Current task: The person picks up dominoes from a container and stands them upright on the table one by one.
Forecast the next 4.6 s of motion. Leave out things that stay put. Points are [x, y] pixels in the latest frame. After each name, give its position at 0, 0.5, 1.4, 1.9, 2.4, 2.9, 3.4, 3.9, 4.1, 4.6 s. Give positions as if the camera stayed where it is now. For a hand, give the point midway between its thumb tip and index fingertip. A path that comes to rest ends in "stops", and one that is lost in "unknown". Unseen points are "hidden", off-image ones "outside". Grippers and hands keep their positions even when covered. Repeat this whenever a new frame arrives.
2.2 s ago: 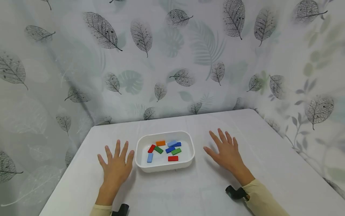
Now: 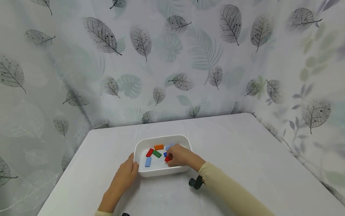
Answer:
red domino: [168, 159] [169, 154] [174, 145] [177, 141] [182, 139] [189, 137] [195, 136] [197, 137] stops
right hand: [169, 163] [168, 158] [173, 149] [177, 145] [182, 142] [189, 140] [195, 138] [197, 139] stops

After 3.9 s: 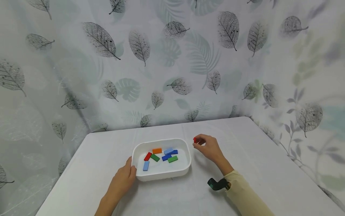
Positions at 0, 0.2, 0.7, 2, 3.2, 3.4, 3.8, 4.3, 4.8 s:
red domino: [195, 140] [196, 141] [197, 142] [198, 148] hidden hidden hidden [198, 150] [198, 150]
right hand: [195, 142] [196, 143] [197, 144] [198, 150] [191, 143] [187, 144] [181, 149] [173, 155] [171, 159]

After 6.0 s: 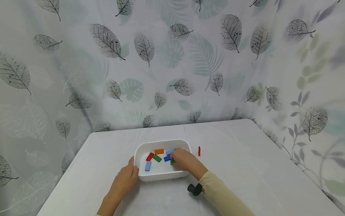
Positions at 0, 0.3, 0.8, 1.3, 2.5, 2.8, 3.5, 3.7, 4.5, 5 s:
green domino: [172, 161] [172, 161] [172, 160] [173, 157] [173, 153] [173, 152] [177, 145] [181, 145] [194, 141] [199, 140]
right hand: [174, 165] [173, 165] [173, 164] [171, 159] [171, 155] [171, 154] [177, 148] [181, 148] [194, 142] [200, 142]

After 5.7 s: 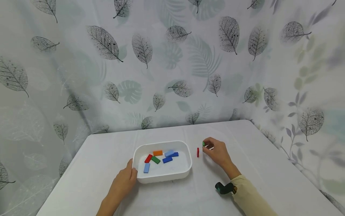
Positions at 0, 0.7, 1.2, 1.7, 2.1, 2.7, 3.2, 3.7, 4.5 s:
green domino: [204, 144] [204, 147] [204, 150] stops
right hand: [204, 145] [206, 148] [205, 150] [205, 150] [206, 143] [194, 143] [178, 146] [169, 150] [166, 156]

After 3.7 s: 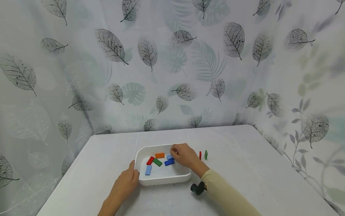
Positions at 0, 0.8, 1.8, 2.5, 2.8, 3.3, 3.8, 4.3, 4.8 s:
light blue domino: [169, 157] [169, 157] [170, 156] [171, 153] [171, 151] [175, 148] [181, 147] [187, 147] [194, 147]
right hand: [172, 153] [169, 158] [169, 158] [170, 154] [171, 153] [176, 150] [182, 149] [187, 148] [194, 146]

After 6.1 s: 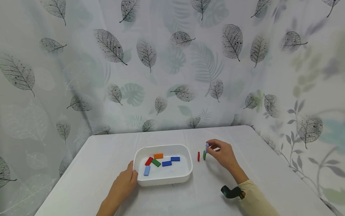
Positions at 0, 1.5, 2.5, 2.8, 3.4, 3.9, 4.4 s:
light blue domino: [207, 147] [209, 153] stops
right hand: [208, 146] [211, 152] [211, 153] [211, 150] [192, 148] [177, 151] [168, 156]

